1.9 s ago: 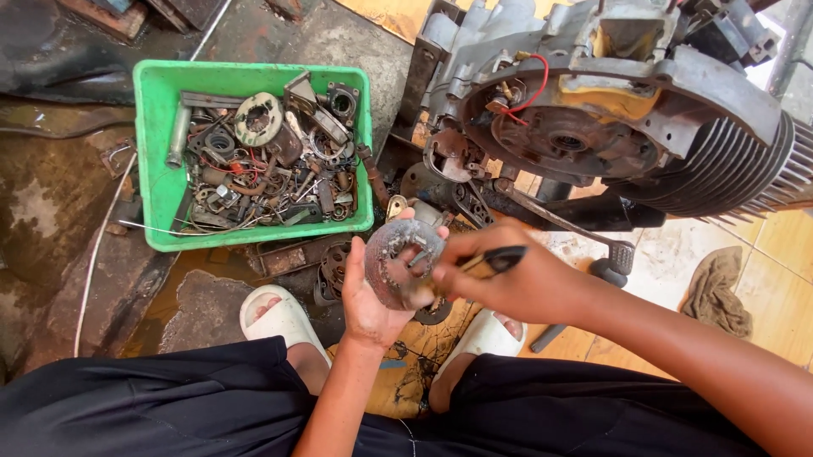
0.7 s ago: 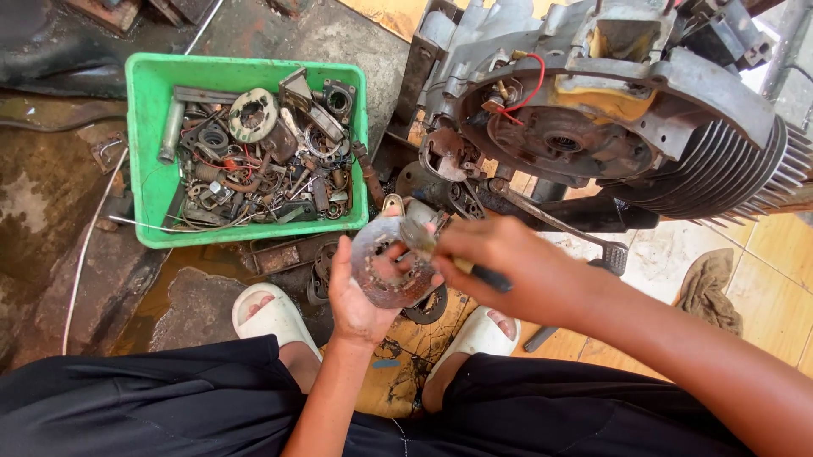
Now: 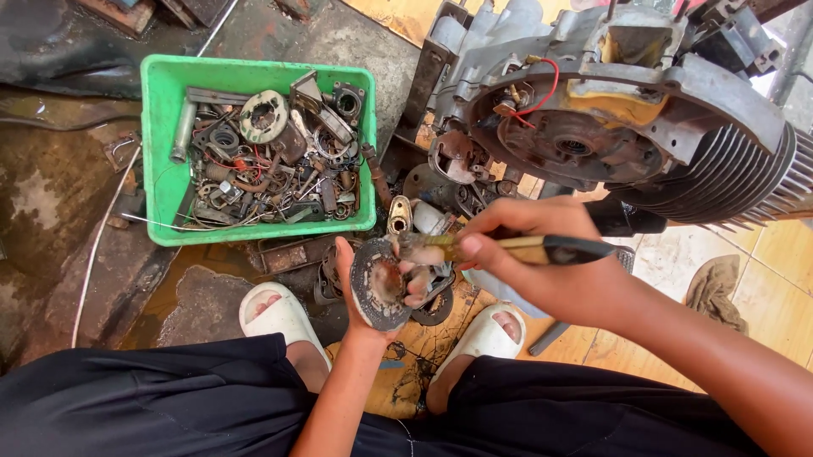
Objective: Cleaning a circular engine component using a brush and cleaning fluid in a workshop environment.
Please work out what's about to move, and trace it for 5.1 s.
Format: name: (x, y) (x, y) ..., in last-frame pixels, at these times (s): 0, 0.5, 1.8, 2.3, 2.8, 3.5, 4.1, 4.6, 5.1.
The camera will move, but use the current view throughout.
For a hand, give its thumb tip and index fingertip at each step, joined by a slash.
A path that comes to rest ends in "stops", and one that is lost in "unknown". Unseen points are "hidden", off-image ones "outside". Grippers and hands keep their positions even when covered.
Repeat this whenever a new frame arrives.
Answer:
round metal clutch plate: (382, 284) (441, 301) (420, 282) (416, 280) (404, 266) (391, 262) (401, 266) (408, 275) (407, 269)
paintbrush with black-tipped wooden handle: (498, 250) (520, 246) (476, 246) (461, 262) (467, 270) (453, 271) (455, 282) (465, 259) (453, 272)
left hand: (348, 244)/(420, 238) (429, 272)/(432, 263) (372, 235)/(429, 239) (376, 242)/(436, 233) (365, 236)/(409, 216) (342, 240)/(378, 209) (353, 230)/(408, 223) (357, 232)/(418, 236) (355, 228)/(426, 234)
right hand: (466, 243)/(459, 248) (494, 228)/(488, 233) (447, 240)/(444, 249) (447, 264)/(444, 274) (454, 274)/(446, 285) (435, 269)/(438, 279) (430, 279)/(427, 289) (435, 248)/(421, 245) (428, 281)/(421, 289)

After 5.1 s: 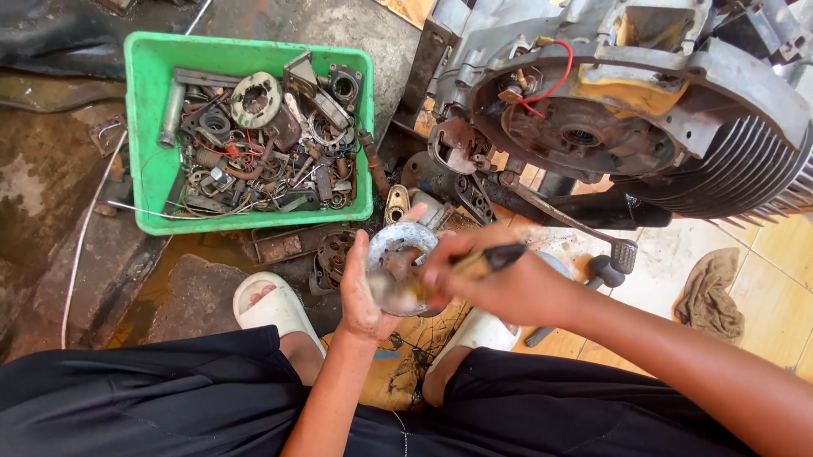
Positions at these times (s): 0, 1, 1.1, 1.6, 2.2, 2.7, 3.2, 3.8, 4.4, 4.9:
paintbrush with black-tipped wooden handle: (453, 272) (487, 264) (469, 273) (450, 307) (465, 272) (458, 287) (468, 267) (461, 292) (471, 270) (454, 304)
left hand: (350, 223)/(425, 230) (364, 235)/(436, 232) (367, 241)/(422, 217) (356, 232)/(402, 205) (351, 224)/(408, 236) (358, 239)/(400, 208) (367, 241)/(410, 210) (374, 237)/(422, 211) (383, 242)/(424, 220) (377, 230)/(429, 214)
right hand: (428, 282)/(420, 290) (464, 265)/(470, 270) (446, 273)/(444, 278) (422, 314)/(427, 321) (428, 275)/(428, 281) (433, 299)/(436, 311) (458, 276)/(460, 284) (435, 304)/(434, 316) (436, 271)/(432, 282) (428, 316)/(439, 332)

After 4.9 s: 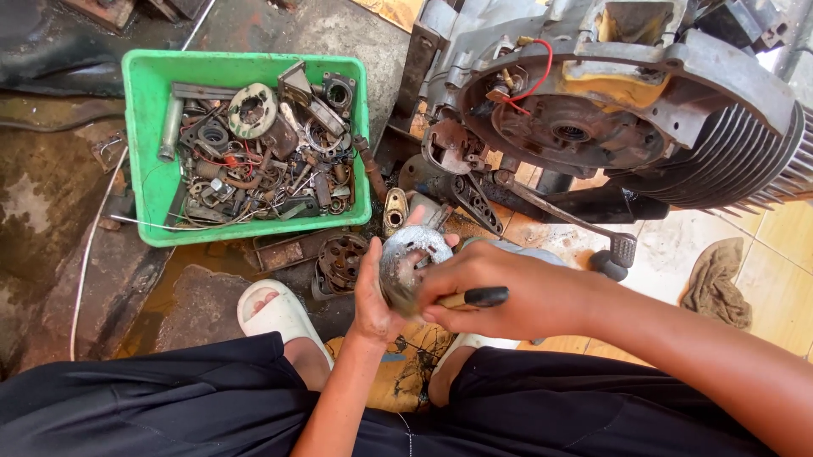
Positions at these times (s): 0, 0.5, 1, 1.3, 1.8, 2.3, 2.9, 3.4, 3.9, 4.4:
round metal clutch plate: (415, 268) (415, 271) (418, 275) (417, 269) (401, 265) (398, 263) (397, 261) (400, 267) (415, 272) (405, 267)
paintbrush with black-tipped wooden handle: (447, 300) (469, 272) (464, 256) (469, 266) (442, 289) (466, 249) (450, 279) (455, 268) (470, 274) (472, 263)
left hand: (373, 230)/(426, 214) (372, 243)/(417, 214) (375, 247)/(421, 226) (367, 242)/(416, 208) (353, 243)/(401, 208) (351, 244)/(397, 204) (351, 245)/(408, 237) (346, 233)/(401, 225) (369, 244)/(415, 211) (365, 246)/(411, 216)
right hand: (422, 312)/(434, 328) (475, 277)/(476, 289) (448, 266)/(454, 273) (463, 268)/(470, 279) (427, 294)/(427, 306) (432, 242)/(424, 244) (419, 274)/(414, 281) (424, 278)/(420, 290) (454, 281)/(453, 287) (445, 265)/(440, 273)

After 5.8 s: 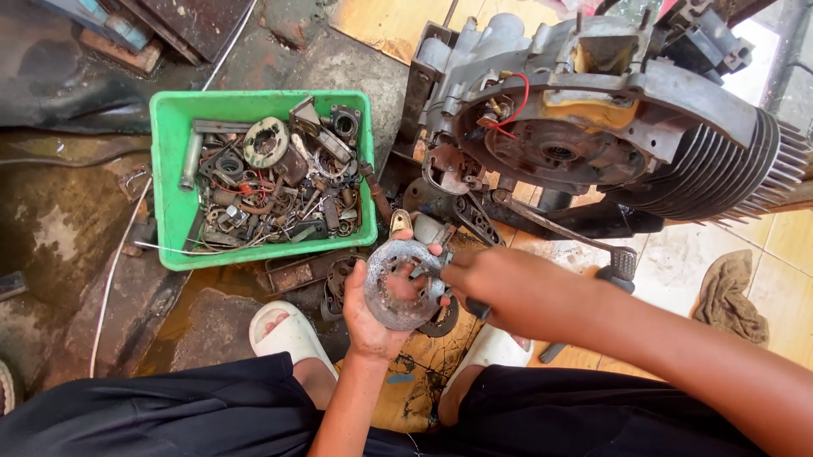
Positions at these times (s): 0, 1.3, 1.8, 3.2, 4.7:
paintbrush with black-tipped wooden handle: (461, 287) (457, 270) (507, 237) (460, 290) (439, 313)
left hand: (351, 255)/(406, 241) (379, 256)/(423, 247) (397, 268)/(409, 251) (344, 251)/(415, 229) (366, 261)/(424, 250)
right hand: (484, 295)/(461, 297) (437, 274)/(436, 277) (472, 230)/(469, 233) (449, 297)/(457, 302) (412, 314)/(409, 318)

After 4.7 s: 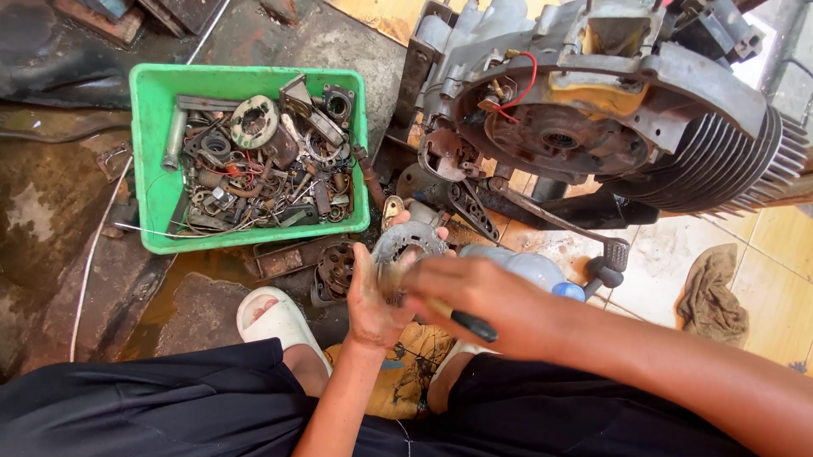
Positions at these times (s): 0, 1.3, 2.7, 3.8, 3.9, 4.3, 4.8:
round metal clutch plate: (409, 263) (411, 267) (419, 275) (239, 121) (247, 119) (266, 126) (266, 126)
paintbrush with black-tipped wooden handle: (438, 305) (440, 328) (438, 307) (415, 290) (415, 289) (456, 271) (485, 286)
left hand: (361, 249)/(421, 240) (358, 246)/(416, 225) (371, 252)/(421, 223) (228, 123)/(227, 122) (229, 124)/(229, 128) (234, 124)/(215, 115) (444, 337)/(419, 320)
right hand: (411, 304)/(407, 309) (436, 340)/(440, 348) (461, 319)/(426, 308) (384, 286)/(382, 291) (385, 285)/(382, 290) (419, 275)/(425, 276) (468, 270)/(485, 285)

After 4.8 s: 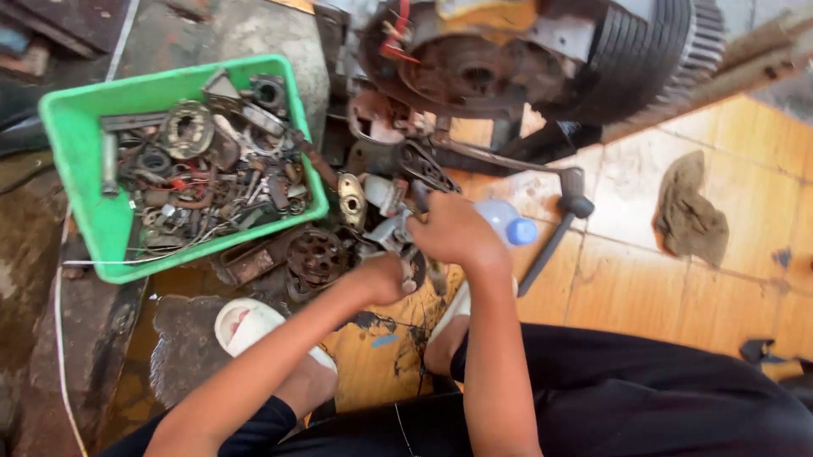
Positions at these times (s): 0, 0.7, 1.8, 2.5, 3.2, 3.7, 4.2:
paintbrush with black-tipped wooden handle: (428, 235) (424, 285) (418, 278) (424, 280) (424, 285) (427, 285) (431, 283)
left hand: (419, 296)/(394, 287) (411, 286)/(394, 282) (407, 279)/(395, 284) (413, 278)/(396, 286) (408, 280)/(392, 286) (411, 287)/(394, 283) (409, 287)/(396, 284)
right hand: (405, 223)/(430, 233) (403, 260)/(424, 265) (413, 259)/(424, 233) (416, 271)/(430, 242) (409, 279)/(425, 251) (412, 280)/(430, 250) (414, 274)/(434, 248)

